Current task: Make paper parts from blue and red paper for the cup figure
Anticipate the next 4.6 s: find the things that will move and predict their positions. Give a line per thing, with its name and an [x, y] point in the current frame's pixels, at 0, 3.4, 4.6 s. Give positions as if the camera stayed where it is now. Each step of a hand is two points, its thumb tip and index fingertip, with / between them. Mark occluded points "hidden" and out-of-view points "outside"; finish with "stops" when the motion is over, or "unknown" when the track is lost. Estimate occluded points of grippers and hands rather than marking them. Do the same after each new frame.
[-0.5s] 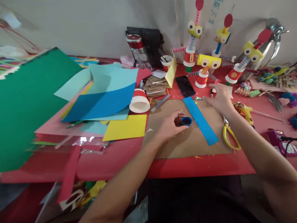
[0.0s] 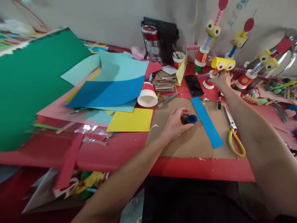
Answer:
curled blue paper strip: [192, 119] [191, 117] [208, 115]
cup figure with yellow head and orange neck: [215, 74] [221, 69] [220, 75]
left hand: [192, 124]/[189, 112] [193, 122]/[187, 107] [205, 120]/[204, 111]
right hand: [207, 81]/[216, 73] [208, 83]/[214, 75] [214, 119]/[212, 106]

